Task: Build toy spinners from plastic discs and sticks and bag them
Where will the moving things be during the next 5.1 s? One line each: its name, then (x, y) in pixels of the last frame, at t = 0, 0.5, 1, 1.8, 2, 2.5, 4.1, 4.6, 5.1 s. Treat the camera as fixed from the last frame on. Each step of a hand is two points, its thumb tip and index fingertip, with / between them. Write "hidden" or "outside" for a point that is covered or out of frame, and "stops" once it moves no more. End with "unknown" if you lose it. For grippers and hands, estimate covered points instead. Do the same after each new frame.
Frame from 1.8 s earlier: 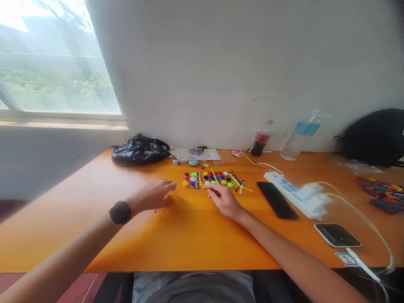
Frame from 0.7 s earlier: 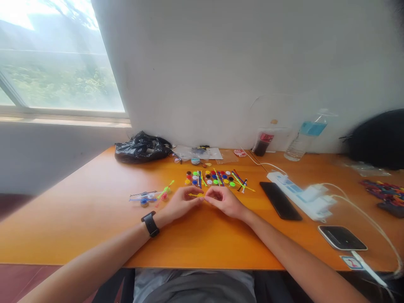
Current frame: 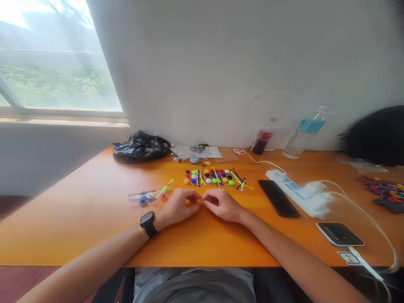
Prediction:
yellow disc-and-stick spinner: (200, 200) (201, 201) (203, 190) (202, 189) (202, 189) (198, 183) (206, 201) stops
blue disc-and-stick spinner: (142, 194) (142, 194) (142, 194) (142, 194) (142, 194) (142, 194) hidden (190, 217) (195, 216)
red disc-and-stick spinner: (163, 196) (163, 196) (163, 196) (163, 196) (163, 196) hidden hidden (195, 211) hidden
left hand: (197, 205)/(204, 203) (201, 205)/(205, 205) (203, 194)/(202, 190) (201, 191)/(200, 189) (201, 190)/(199, 188) (195, 183)/(196, 184) unknown
right hand: (205, 204)/(206, 205) (204, 202)/(206, 204) (213, 188)/(207, 174) (221, 177)/(220, 205) (220, 177)/(220, 204) (217, 178)/(217, 202) unknown

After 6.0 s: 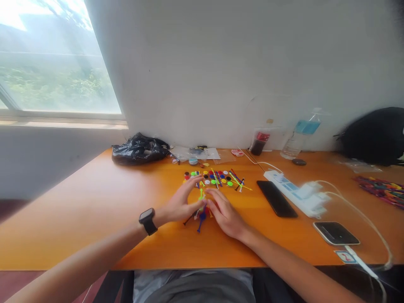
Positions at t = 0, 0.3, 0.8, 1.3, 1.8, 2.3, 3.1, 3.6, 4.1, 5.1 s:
small clear plastic bag: hidden hidden hidden (195, 151) (217, 160) (211, 163) (196, 173) (191, 174) (187, 167) (186, 143)
left hand: (205, 200)/(205, 178) (191, 167)/(192, 165) (195, 159)/(195, 161) (187, 154)/(193, 153) (222, 169)/(223, 166) unknown
right hand: (208, 201)/(203, 192) (212, 195)/(206, 193) (213, 196)/(207, 198) (209, 200)/(205, 202) (211, 197)/(206, 203) (212, 197)/(206, 203) (211, 173)/(215, 173) (207, 178)/(209, 175) (213, 169)/(206, 166) (177, 183)/(175, 136)

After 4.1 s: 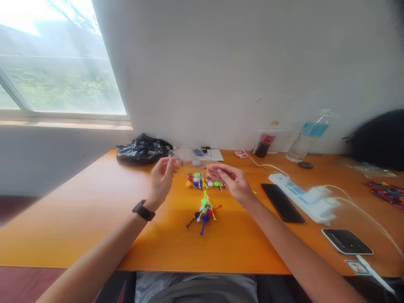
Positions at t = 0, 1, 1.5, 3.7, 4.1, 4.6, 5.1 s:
small clear plastic bag: (191, 168) (191, 144) (193, 146) (195, 176) (176, 164) (173, 163) (178, 161)
left hand: (174, 161)/(178, 164) (182, 126)/(188, 126) (184, 123)/(193, 126) (195, 196)/(209, 180) (180, 174)/(190, 163) (173, 172)/(187, 158) (182, 172)/(197, 153)
right hand: (218, 172)/(210, 168) (181, 185)/(180, 138) (186, 181)/(182, 136) unknown

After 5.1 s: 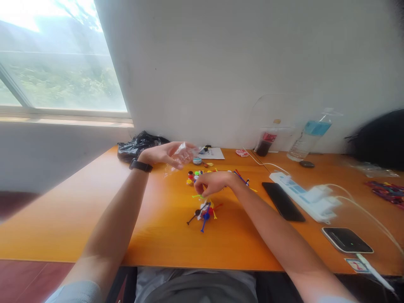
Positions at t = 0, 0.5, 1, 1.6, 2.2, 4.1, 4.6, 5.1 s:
green disc-and-stick spinner: (203, 193) (203, 174) (214, 139) (178, 171) (178, 172) (172, 170) (181, 176) (183, 178)
black disc-and-stick spinner: (197, 213) (197, 213) (197, 213) (197, 213) (197, 213) (186, 206) (206, 148) (213, 155)
small clear plastic bag: (179, 158) (183, 152) (187, 159) (189, 161) (190, 163) (180, 159) (190, 163) (192, 166)
left hand: (183, 169)/(198, 150) (188, 162)/(196, 142) (191, 169)/(204, 148) (197, 172)/(207, 155) (196, 173)/(209, 159) (186, 170)/(199, 155) (194, 178)/(207, 162) (197, 181)/(212, 164)
right hand: (206, 197)/(204, 196) (205, 173)/(206, 170) (220, 140)/(221, 139) (212, 162)/(204, 157) (214, 170)/(211, 167) (180, 209)/(171, 205) (214, 140)/(216, 136) (220, 149)/(217, 149)

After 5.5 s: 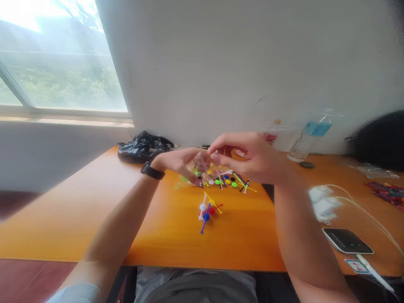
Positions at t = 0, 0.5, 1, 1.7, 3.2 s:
green disc-and-stick spinner: (184, 179) (191, 187) (200, 204) (184, 188) (182, 177)
black disc-and-stick spinner: (205, 169) (195, 184) (203, 197) (185, 184) hidden
white disc-and-stick spinner: (203, 207) (203, 207) (203, 207) (203, 207) (198, 183)
small clear plastic bag: (194, 168) (197, 174) (201, 185) (184, 173) (176, 163)
left hand: (200, 185)/(209, 171) (198, 183)/(216, 162) (196, 201)/(211, 186) (186, 192)/(190, 184) (186, 173)/(184, 170)
right hand: (215, 156)/(212, 159) (222, 164)/(218, 167) (213, 159)/(212, 161) (212, 151)/(210, 151) (206, 189)/(206, 188)

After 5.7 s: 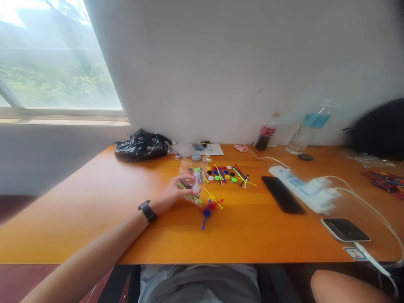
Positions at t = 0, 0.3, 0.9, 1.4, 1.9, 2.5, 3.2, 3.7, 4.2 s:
blue disc-and-stick spinner: (207, 213) (207, 213) (204, 225) (206, 162) (204, 160) (203, 166) (202, 165) (200, 177) (197, 180)
left hand: (200, 192)/(197, 182) (199, 189)/(197, 181) (200, 189)/(197, 185) (201, 191)/(200, 185) (201, 193)/(201, 186) (203, 197)/(199, 191) (204, 197)/(200, 192) (205, 197)/(202, 191) (203, 193)/(202, 188)

